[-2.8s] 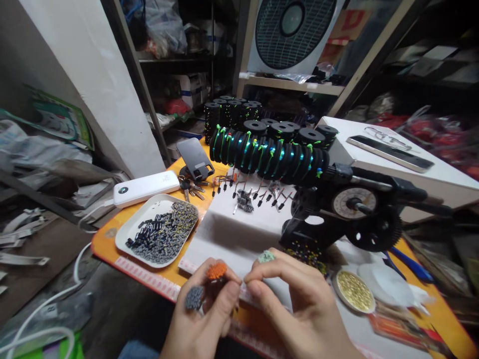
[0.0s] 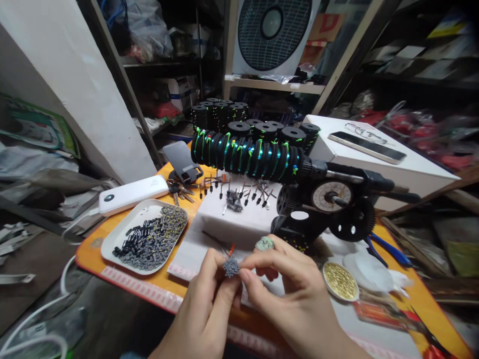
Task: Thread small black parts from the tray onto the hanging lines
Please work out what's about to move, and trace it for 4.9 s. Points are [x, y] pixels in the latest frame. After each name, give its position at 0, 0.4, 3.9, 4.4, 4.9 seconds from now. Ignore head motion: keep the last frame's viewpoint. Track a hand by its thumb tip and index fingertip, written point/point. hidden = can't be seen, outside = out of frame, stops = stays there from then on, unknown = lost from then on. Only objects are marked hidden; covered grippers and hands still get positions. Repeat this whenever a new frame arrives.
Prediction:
gray bead stopper bundle: [231, 267] [196, 278] [166, 221] [178, 218] [148, 219]
left hand: [237, 270]/[237, 287] [204, 276]/[202, 295] [161, 225]/[164, 230] [188, 224]/[187, 223] [176, 223]/[176, 226]

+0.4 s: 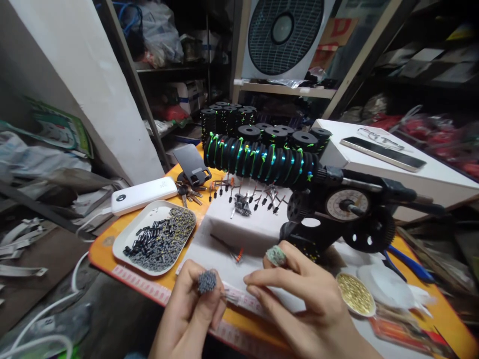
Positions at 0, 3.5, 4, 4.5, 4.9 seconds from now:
gray bead stopper bundle: [207, 282] [175, 222] [187, 220] [159, 220] [185, 273]
pale green bead stopper bundle: [276, 256] hidden hidden hidden [276, 268]
left hand: [215, 281]/[212, 300] [170, 226]/[173, 231] [197, 226]/[195, 225] [186, 225]/[186, 228] [227, 272]/[222, 284]

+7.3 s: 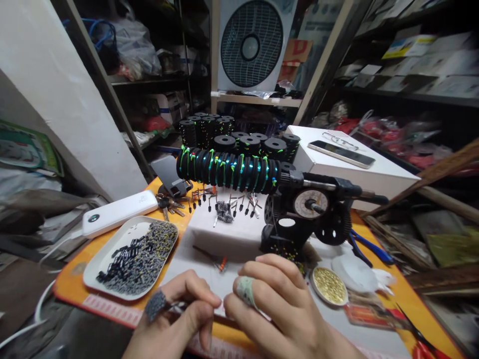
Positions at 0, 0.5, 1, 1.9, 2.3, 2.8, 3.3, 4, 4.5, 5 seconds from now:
gray bead stopper bundle: [156, 305] [147, 303] [139, 301] [210, 279] [213, 291] [186, 283] [187, 284] [190, 291] [140, 298] [213, 265]
pale green bead stopper bundle: [245, 290] [285, 207] [225, 300] [246, 256] [243, 256] [241, 262] [241, 264] [237, 269] [262, 247] [262, 251]
right hand: [235, 311]/[226, 305] [275, 226]/[253, 215] [222, 314]/[213, 326] [224, 281]/[216, 284] [224, 285]/[222, 294] [227, 285]/[216, 293] [224, 292]/[211, 300] [226, 298]/[215, 307] [250, 280]/[246, 295] [240, 276]/[233, 282]

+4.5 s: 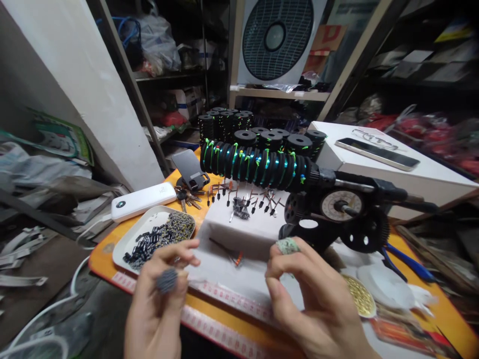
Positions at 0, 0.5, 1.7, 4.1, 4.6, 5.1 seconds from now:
orange bead stopper bundle: [238, 260] [238, 260] [232, 284] hidden hidden [212, 294]
gray bead stopper bundle: [167, 281] [230, 259] [204, 293] hidden hidden [191, 315]
pale green bead stopper bundle: [287, 246] [287, 251] [268, 259] [258, 274] [255, 278] [256, 274]
thin clear fishing line: [228, 286] hidden hidden [230, 305] stops
left hand: [184, 272]/[182, 286] [228, 257]/[240, 258] [245, 283]/[237, 299] unknown
right hand: [272, 278]/[270, 293] [262, 273]/[254, 277] [254, 283]/[248, 295] [250, 297]/[237, 306] [247, 302]/[234, 314] [252, 297]/[244, 310]

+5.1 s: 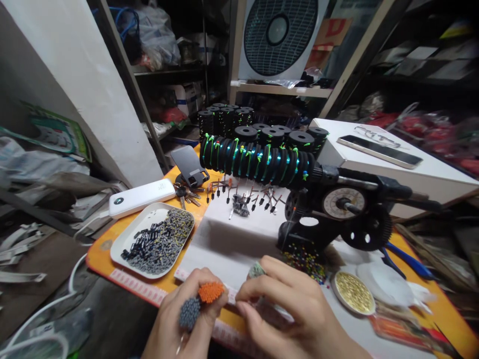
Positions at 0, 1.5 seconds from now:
gray bead stopper bundle: [189, 312] [236, 276]
pale green bead stopper bundle: [256, 271] [269, 253]
left hand: [216, 282]/[218, 303] [244, 279]/[249, 284]
right hand: [252, 294]/[243, 308] [249, 277]/[246, 288]

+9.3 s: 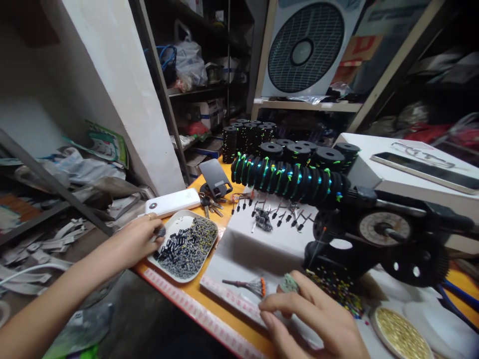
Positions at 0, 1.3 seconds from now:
gray bead stopper bundle: [159, 231] [229, 275]
left hand: [166, 237]/[164, 238] [270, 284]/[262, 281]
right hand: [275, 308]/[265, 317] [291, 324]/[303, 352]

